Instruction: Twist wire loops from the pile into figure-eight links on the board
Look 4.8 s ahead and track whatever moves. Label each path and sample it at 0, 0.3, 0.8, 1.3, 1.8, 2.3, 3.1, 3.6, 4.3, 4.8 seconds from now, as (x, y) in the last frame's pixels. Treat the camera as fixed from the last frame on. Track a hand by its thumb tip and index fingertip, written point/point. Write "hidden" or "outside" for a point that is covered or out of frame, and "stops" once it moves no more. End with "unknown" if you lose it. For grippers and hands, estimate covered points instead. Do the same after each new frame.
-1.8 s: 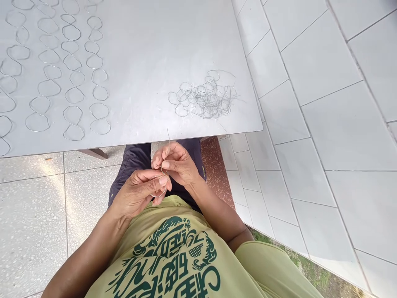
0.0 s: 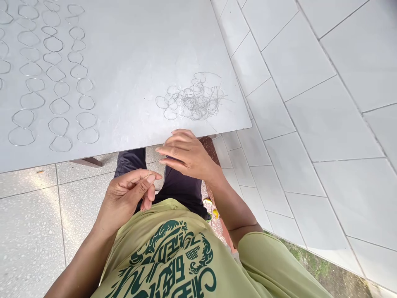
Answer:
thin metal wire loop: (160, 175) (157, 169) (154, 166) (151, 163) (152, 162) (155, 160) (158, 160) (161, 161) (144, 148) (147, 155)
left hand: (155, 177)/(159, 178) (154, 174)/(158, 173) (152, 171)/(156, 169) (148, 168)/(152, 164) (151, 166)/(155, 166) (153, 163)/(157, 164) (154, 161)/(156, 164) (160, 169)/(160, 162) (152, 165)/(152, 164) (149, 164)/(148, 163)
right hand: (159, 165)/(158, 158) (157, 160)/(155, 160) (155, 159)/(153, 161) (154, 159)/(149, 153) (155, 158)/(155, 149) (158, 154)/(153, 158) (169, 162)/(154, 156) (165, 157)/(161, 161) (153, 151)/(155, 152) (156, 155)/(156, 161)

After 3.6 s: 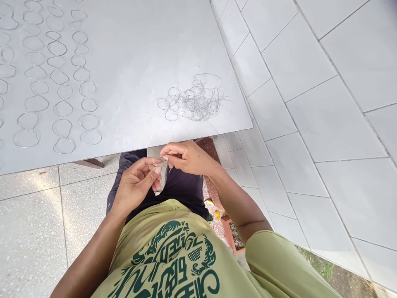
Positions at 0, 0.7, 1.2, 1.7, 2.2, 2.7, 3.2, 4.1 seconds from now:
thin metal wire loop: (163, 161) (146, 149) (149, 155) (151, 161) (157, 161) (154, 159) (151, 159) (149, 156)
left hand: (162, 169)/(162, 162) (154, 166)/(154, 164) (151, 165)/(150, 164) (154, 168)/(153, 171) (157, 169)/(155, 164) (153, 163)/(155, 165) (150, 165)/(148, 178) (148, 164)/(148, 169)
right hand: (167, 158)/(162, 161) (155, 152)/(156, 153) (157, 156)/(157, 162) (161, 167)/(160, 173) (163, 160)/(160, 160) (160, 161)/(157, 163) (158, 165)/(155, 166) (155, 162)/(153, 161)

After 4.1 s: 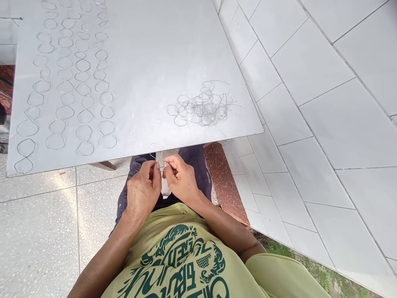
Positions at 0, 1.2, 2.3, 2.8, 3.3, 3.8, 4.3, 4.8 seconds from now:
thin metal wire loop: (159, 159) (144, 123) (115, 22) (111, 12) (111, 6) outside stops
thin metal wire loop: hidden hidden hidden hidden hidden (219, 82) (212, 80) (193, 84)
left hand: (158, 167)/(158, 171) (156, 181)/(157, 178) unknown
right hand: (164, 165)/(163, 165) (155, 134)/(156, 136) (121, 22)/(123, 24) (112, 9)/(115, 15) (140, 12)/(144, 16) (231, 78)/(232, 76) (221, 81)/(216, 80) (207, 77)/(196, 90)

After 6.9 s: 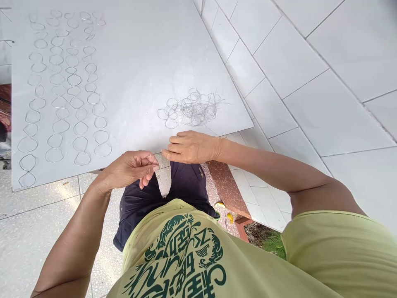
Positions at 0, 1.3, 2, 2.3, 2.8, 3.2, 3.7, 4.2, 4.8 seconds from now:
thin metal wire loop: (162, 165) (158, 153) (160, 151) (159, 152) (156, 152) (157, 151) (150, 144) (151, 134) (152, 145)
left hand: (162, 168)/(157, 172) (151, 149)/(150, 154) (154, 150)/(151, 156) (152, 151)/(149, 157) (152, 149)/(150, 154) (155, 152)/(153, 157) (147, 145)/(151, 145) (164, 161)/(162, 155) (153, 162)/(152, 164)
right hand: (171, 152)/(166, 154) (163, 145)/(165, 146) (167, 145)/(167, 141) (169, 149)/(168, 149) (162, 150)/(157, 145) (163, 147)/(161, 149) (168, 147)/(167, 151) (163, 146)/(163, 151) (160, 148)/(152, 148)

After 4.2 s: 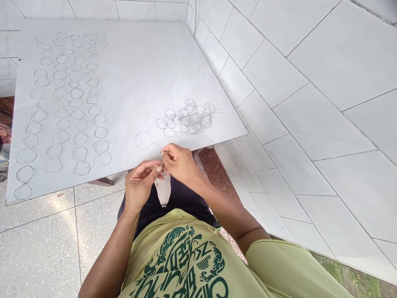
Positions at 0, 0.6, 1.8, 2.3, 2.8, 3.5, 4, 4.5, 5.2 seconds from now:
thin metal wire loop: (150, 143) (152, 154) (154, 159) (157, 159) (159, 157) (155, 162) (162, 169) (164, 172) (166, 170)
left hand: (163, 169)/(161, 163) (152, 170)/(151, 172) (156, 169)/(155, 176) (156, 166)/(156, 173) (156, 170)/(158, 173) (156, 170)/(157, 174) (157, 170)/(156, 173) (161, 173)/(159, 176) (164, 174)/(162, 166)
right hand: (162, 154)/(162, 159) (159, 156)/(152, 157) (162, 168)/(155, 167) (163, 168)/(157, 170) (163, 166)/(156, 165) (159, 169)/(153, 171) (163, 160)/(174, 170) (162, 164)/(170, 173) (163, 161)/(170, 170)

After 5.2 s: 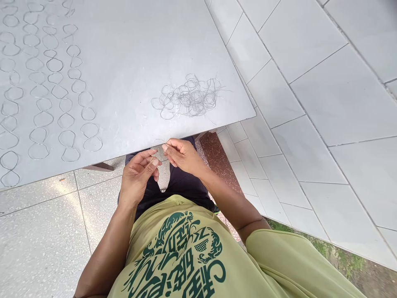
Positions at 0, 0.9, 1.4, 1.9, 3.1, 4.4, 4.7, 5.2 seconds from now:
thin metal wire loop: (161, 157) (114, 84) (83, 27) (82, 11) outside stops
thin metal wire loop: hidden hidden hidden hidden hidden (208, 92) (214, 85) (211, 78)
left hand: (159, 161)/(157, 152) (146, 172)/(148, 173) (134, 172)/(139, 176) unknown
right hand: (158, 147)/(167, 157) (135, 87)/(141, 97) (98, 34)/(102, 35) (92, 16)/(94, 18) (213, 77)/(213, 72) (212, 103)/(213, 107) (215, 78)/(219, 83) (216, 66)/(221, 67)

